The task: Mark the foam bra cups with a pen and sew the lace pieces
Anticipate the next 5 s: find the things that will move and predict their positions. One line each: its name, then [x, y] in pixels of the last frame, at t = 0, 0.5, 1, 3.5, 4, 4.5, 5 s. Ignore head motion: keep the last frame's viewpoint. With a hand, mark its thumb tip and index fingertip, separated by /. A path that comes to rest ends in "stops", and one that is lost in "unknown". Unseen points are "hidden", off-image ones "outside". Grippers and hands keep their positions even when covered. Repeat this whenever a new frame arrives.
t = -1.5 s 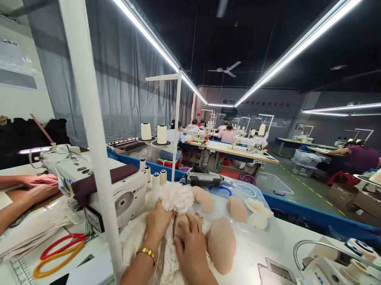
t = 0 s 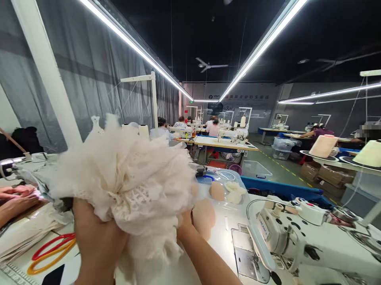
bundle of cream lace pieces: [171, 230] [183, 259] [185, 284] [146, 249] stops
single cream lace piece: hidden hidden hidden [136, 204] outside outside outside

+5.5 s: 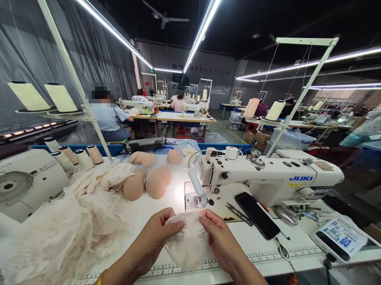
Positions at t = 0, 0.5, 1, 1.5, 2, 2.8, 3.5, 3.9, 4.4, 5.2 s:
single cream lace piece: [188, 240] [184, 241] [181, 228] [182, 237] [179, 235] [185, 216] [191, 209] [193, 207] [188, 202] [186, 201]
beige foam bra cup: hidden hidden [134, 184] [179, 213] [178, 226] [185, 216] hidden hidden hidden hidden
left hand: [186, 220]/[176, 226] [175, 218]/[170, 221] [134, 187]/[137, 181] [185, 206]/[184, 205] [182, 207]/[183, 199] [175, 217]/[170, 214] [185, 212]/[183, 213] [190, 214]/[190, 218] [192, 214]/[196, 216] [193, 215]/[198, 215]
right hand: [198, 215]/[197, 223] [198, 211]/[197, 224] [195, 206]/[194, 217] [197, 206]/[190, 213] [186, 214]/[187, 217] [197, 211]/[194, 217] [198, 213]/[194, 218] [206, 214]/[200, 217] [210, 214]/[205, 219] [211, 214]/[204, 218]

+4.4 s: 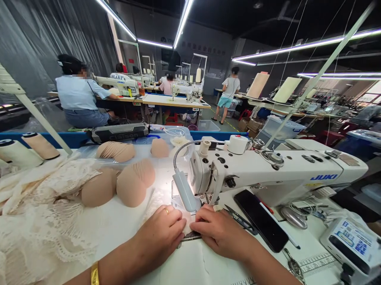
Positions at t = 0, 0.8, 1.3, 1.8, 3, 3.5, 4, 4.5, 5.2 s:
black thread snips: [240, 220] [240, 220] [240, 220] [240, 220] hidden [208, 227] [187, 229] stops
single cream lace piece: [176, 211] [172, 210] [171, 205] [172, 196] [166, 197] [156, 217] [154, 220] stops
left hand: [180, 228]/[185, 228] [181, 229]/[189, 228] [182, 226]/[185, 229] [185, 212]/[188, 216] [180, 214]/[178, 221] [170, 242]/[180, 236] [171, 243]/[181, 233] stops
right hand: [204, 226]/[198, 234] [205, 225]/[197, 232] [202, 225]/[190, 224] [201, 216]/[191, 213] [222, 213]/[218, 214] [211, 224]/[209, 222] [191, 233]/[190, 235] stops

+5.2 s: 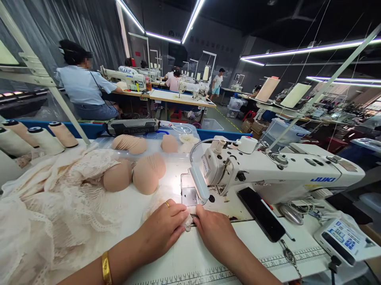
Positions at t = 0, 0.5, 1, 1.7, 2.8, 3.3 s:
black thread snips: [195, 215] [208, 211] [221, 219] stops
single cream lace piece: [167, 206] [172, 205] [176, 239] [182, 260] [188, 246] [188, 252]
beige foam bra cup: hidden hidden [179, 245] [185, 262] [189, 248] [190, 257]
right hand: [199, 218]/[197, 221] [204, 217]/[202, 207] [196, 242]/[198, 218] [197, 263]/[204, 223] [209, 242]/[211, 210] [198, 260]/[196, 238]

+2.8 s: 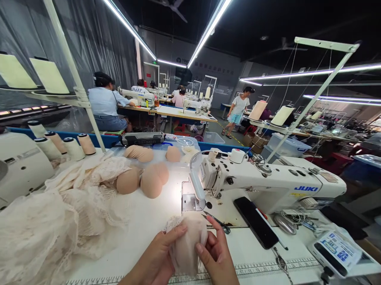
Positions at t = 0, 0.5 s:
left hand: [189, 222]/[194, 226] [191, 260]/[193, 262]
right hand: [204, 237]/[209, 214] [195, 253]/[194, 236]

